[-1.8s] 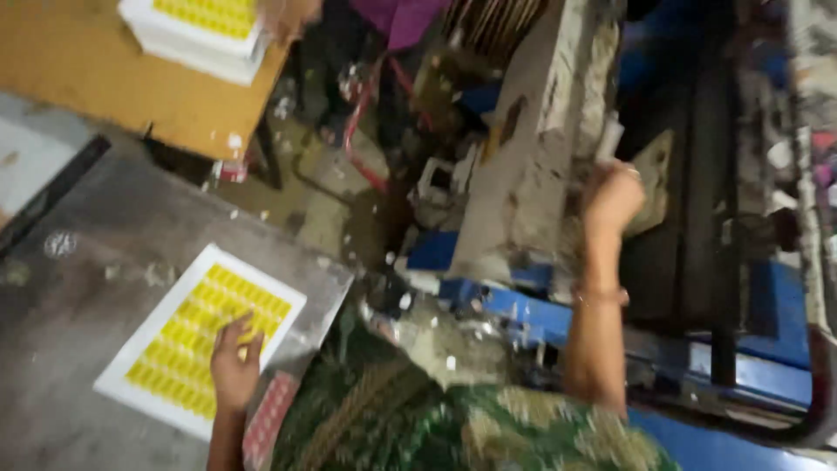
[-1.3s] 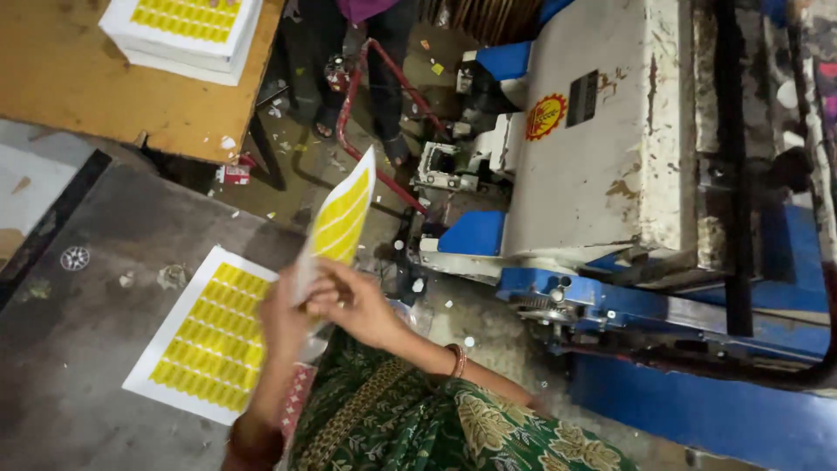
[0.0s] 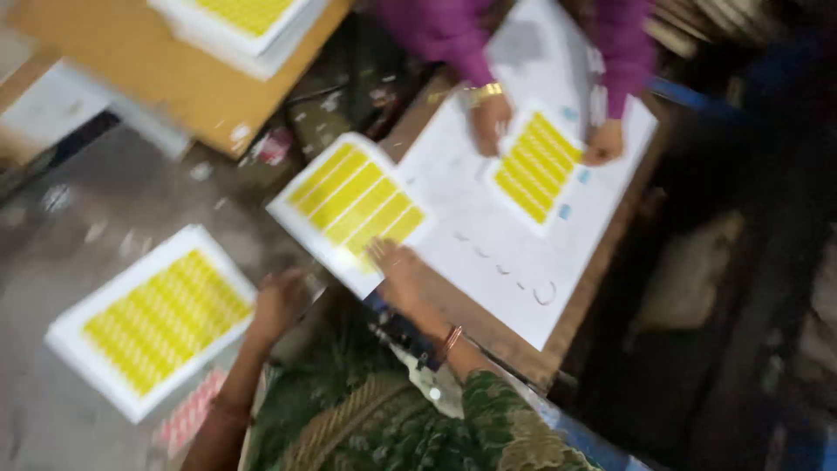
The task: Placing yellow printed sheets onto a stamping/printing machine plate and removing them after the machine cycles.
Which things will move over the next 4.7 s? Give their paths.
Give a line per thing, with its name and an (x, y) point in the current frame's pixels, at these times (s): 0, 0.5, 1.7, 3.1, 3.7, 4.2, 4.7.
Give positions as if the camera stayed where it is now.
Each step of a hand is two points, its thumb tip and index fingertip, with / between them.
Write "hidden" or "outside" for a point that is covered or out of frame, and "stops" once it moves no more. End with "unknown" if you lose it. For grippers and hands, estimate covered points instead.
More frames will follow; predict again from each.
yellow label sheet: (353, 209) (220, 300) (179, 317) hidden hidden hidden hidden
yellow label sheet: (536, 166) (536, 166) hidden (163, 339) (178, 327) stops
yellow label sheet: (242, 13) (242, 13) (242, 13) hidden hidden hidden (539, 220)
left hand: (301, 288)/(297, 277) (149, 303)/(150, 308) (265, 306)/(255, 286) (111, 348)/(106, 349) (110, 322)/(99, 308) (285, 304)/(283, 285) (297, 312)/(291, 296)
right hand: (375, 284)/(376, 242) (215, 348)/(196, 316) (445, 291)/(445, 290) (238, 357)/(218, 324) (271, 330)/(269, 292) (574, 309)/(552, 310) (492, 231)/(528, 213)

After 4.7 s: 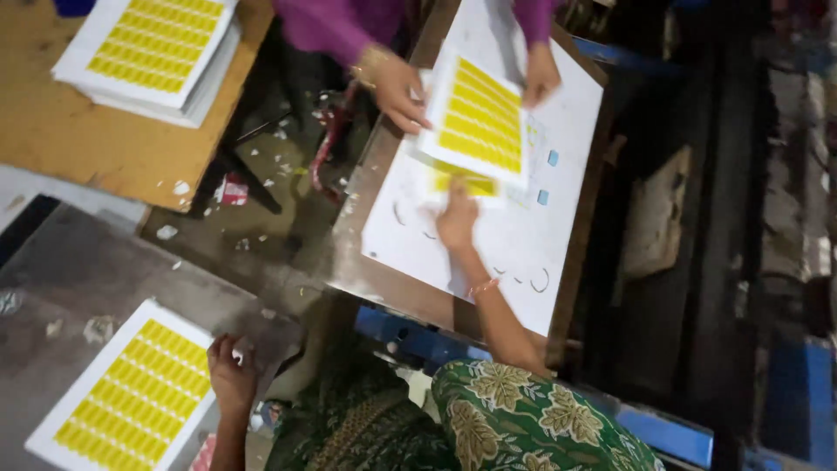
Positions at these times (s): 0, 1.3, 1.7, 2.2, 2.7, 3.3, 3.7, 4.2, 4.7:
yellow label sheet: (464, 184) (110, 404) (108, 405) (108, 405) (108, 405) hidden hidden hidden hidden
yellow label sheet: (481, 118) (481, 118) (481, 118) (481, 118) (273, 249) (113, 421) (145, 399) (123, 402) (123, 402)
left hand: (250, 345)/(239, 332) (82, 407)/(76, 395) (113, 389)/(86, 380) (206, 367)/(188, 359) (251, 360)/(246, 346) (48, 439)/(45, 441) (77, 419)/(72, 403) (111, 390)/(90, 377) (240, 376)/(232, 356)
right hand: (428, 209)/(457, 181) (239, 363)/(224, 325) (289, 345)/(280, 331) (585, 208)/(579, 204) (321, 313)/(311, 282) (188, 419)/(161, 390) (230, 373)/(212, 335) (300, 348)/(295, 330) (585, 209)/(577, 202)

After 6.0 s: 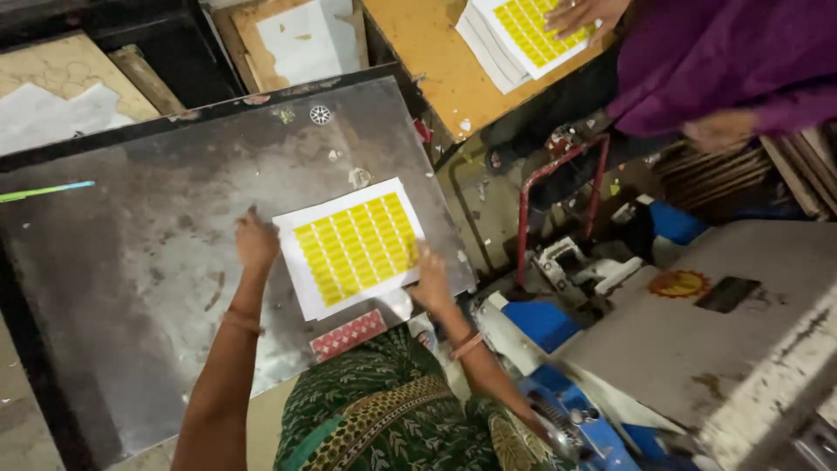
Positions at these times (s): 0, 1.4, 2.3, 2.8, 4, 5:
yellow label sheet: (353, 249) (370, 253) hidden hidden hidden hidden
yellow label sheet: hidden (683, 291) (350, 261) (359, 259) (350, 276) hidden
yellow label sheet: (539, 26) (539, 26) hidden hidden (572, 240) (351, 265)
left hand: (276, 225)/(254, 210) (435, 294)/(436, 276) (288, 244)/(271, 216) (292, 227)/(296, 218) (437, 301)/(438, 285) (284, 235)/(273, 215)
right hand: (402, 285)/(409, 244) (627, 289)/(669, 289) (377, 305)/(378, 272) (416, 294)/(432, 262) (546, 320)/(580, 289) (415, 307)/(421, 264)

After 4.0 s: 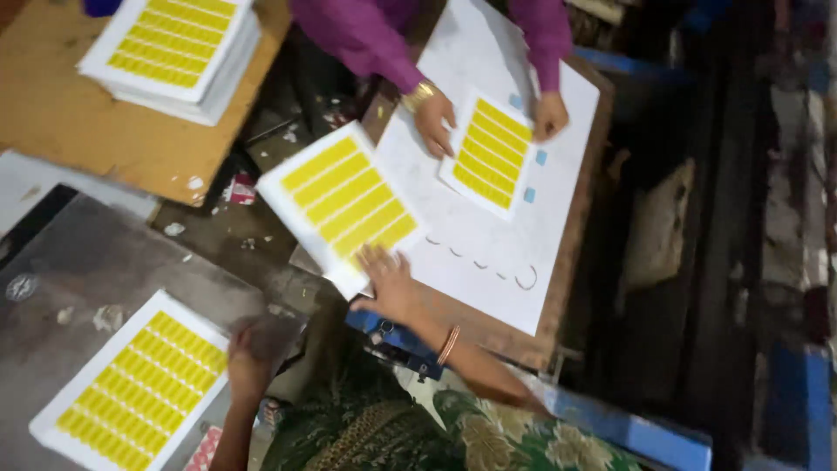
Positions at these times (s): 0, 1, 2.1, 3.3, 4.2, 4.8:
yellow label sheet: (343, 203) (148, 374) (131, 374) hidden hidden hidden
yellow label sheet: (492, 152) (492, 152) (492, 152) (124, 387) (115, 378) (115, 378)
yellow label sheet: (170, 39) (170, 39) (170, 39) hidden hidden (423, 173)
left hand: (268, 341)/(260, 326) (78, 390)/(49, 381) (270, 344)/(256, 327) (47, 408)/(29, 404) (208, 342)/(199, 327) (236, 357)/(225, 339)
right hand: (363, 289)/(368, 242) (251, 362)/(224, 321) (593, 198)/(593, 193) (207, 391)/(177, 346) (452, 282)/(446, 292) (394, 252)/(417, 216)

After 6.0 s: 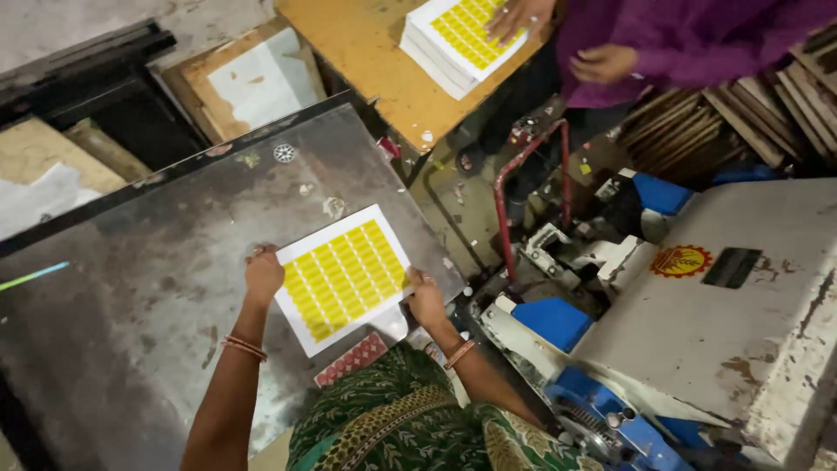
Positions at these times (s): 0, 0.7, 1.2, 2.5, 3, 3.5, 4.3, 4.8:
yellow label sheet: (343, 277) (319, 269) (319, 269) hidden hidden hidden hidden hidden
yellow label sheet: hidden hidden (672, 266) (329, 282) (298, 278) (298, 278) (298, 278) hidden
yellow label sheet: (473, 29) (473, 29) (473, 29) (473, 29) (473, 29) (473, 29) (367, 246) (324, 285)
left hand: (274, 261)/(276, 247) (396, 285)/(395, 274) (418, 301)/(423, 283) (264, 261)/(265, 251) (364, 271)/(361, 254) (414, 292)/(417, 275) (322, 273)/(319, 269) (248, 260)/(232, 243)
right hand: (408, 298)/(411, 265) (710, 362)/(688, 362) (619, 270)/(659, 266) (391, 298)/(393, 263) (495, 309)/(492, 299) (774, 312)/(769, 311) (358, 316)/(350, 288) (380, 307)/(384, 261)

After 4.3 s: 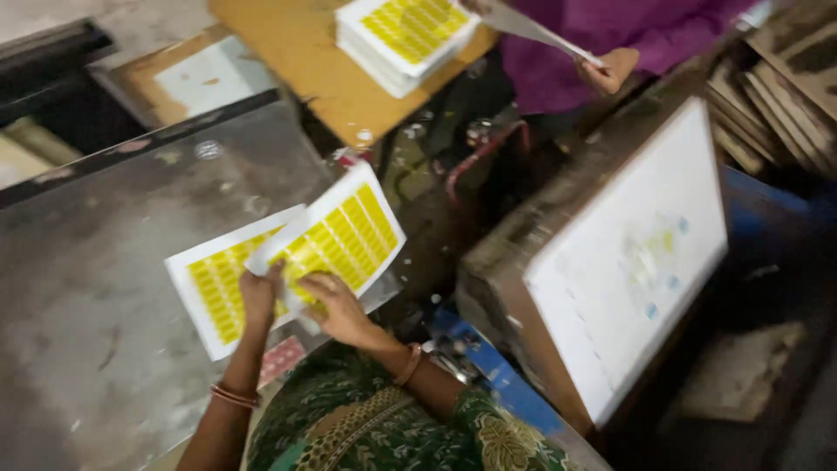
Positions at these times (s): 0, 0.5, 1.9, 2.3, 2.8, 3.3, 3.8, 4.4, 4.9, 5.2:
yellow label sheet: (333, 242) (268, 275) (280, 270) (280, 270) (280, 270) (280, 270) (280, 270) (280, 270) (280, 270) hidden
yellow label sheet: hidden hidden (564, 216) (564, 216) hidden hidden hidden (552, 224) (330, 253) (243, 269)
left hand: (281, 264)/(279, 260) (209, 253)/(193, 234) (238, 272)/(211, 246) (242, 267)/(214, 244) (253, 259)/(224, 237) (392, 289)/(389, 266) (385, 291)/(380, 265) (389, 290)/(387, 277) (283, 259)/(266, 240) (202, 275)/(170, 256)
right hand: (313, 306)/(304, 276) (342, 301)/(347, 255) (237, 273)/(243, 237) (342, 241)/(361, 216) (415, 330)/(417, 323) (455, 347)/(456, 349) (733, 439)/(708, 425) (487, 300)/(522, 268) (302, 305)/(299, 277) (301, 313)/(300, 282)

